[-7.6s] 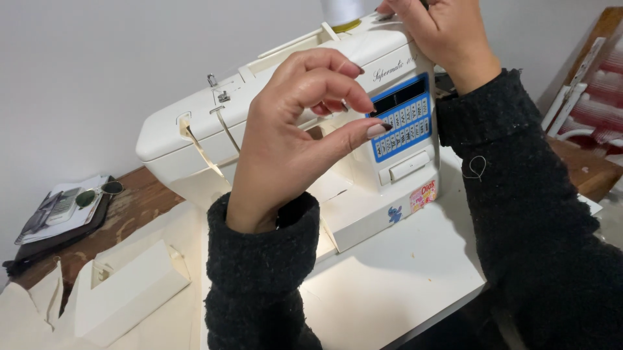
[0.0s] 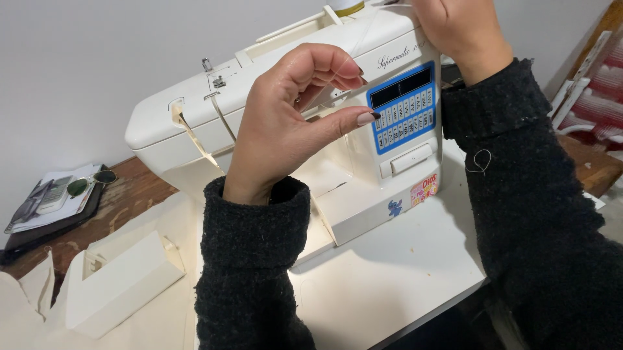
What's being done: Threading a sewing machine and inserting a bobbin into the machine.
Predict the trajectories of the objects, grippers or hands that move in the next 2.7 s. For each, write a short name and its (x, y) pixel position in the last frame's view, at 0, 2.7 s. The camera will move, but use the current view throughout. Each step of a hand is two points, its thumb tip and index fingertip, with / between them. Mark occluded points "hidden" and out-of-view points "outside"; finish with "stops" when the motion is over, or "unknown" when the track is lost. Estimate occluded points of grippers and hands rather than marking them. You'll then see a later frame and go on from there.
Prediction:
left hand: (370, 120)/(354, 72) (287, 315)/(289, 317)

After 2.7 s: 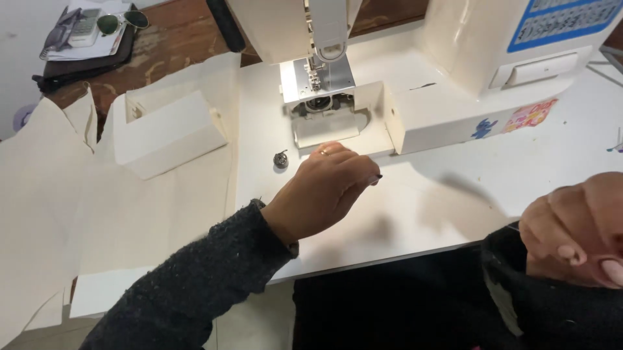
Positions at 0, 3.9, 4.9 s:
metal bobbin case: (280, 160) (283, 184) (342, 163)
bobbin with white thread: hidden (403, 140) (358, 163)
left hand: (370, 178)/(373, 181) (283, 193)/(280, 177) (338, 176)/(336, 151)
right hand: (601, 266)/outside (452, 142)/(438, 125) (374, 157)/(361, 146)

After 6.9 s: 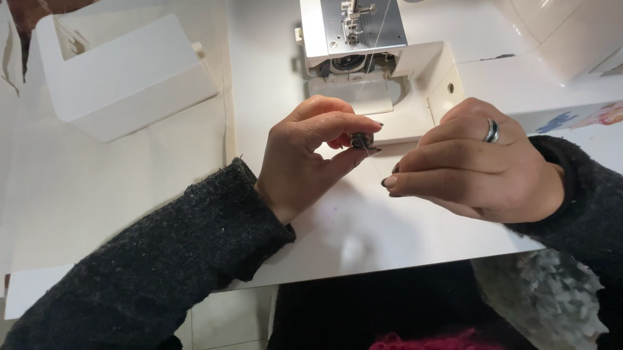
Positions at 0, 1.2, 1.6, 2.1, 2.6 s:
metal bobbin case: (361, 141) (277, 81) (234, 42) outside (388, 150)
left hand: (367, 154)/(377, 126) (292, 96)/(292, 66) (265, 74)/(268, 69) outside (412, 187)/(435, 165)
right hand: (398, 190)/(396, 185) outside (383, 112)/(359, 85) (544, 114)/(533, 74) (544, 59)/(535, 22)

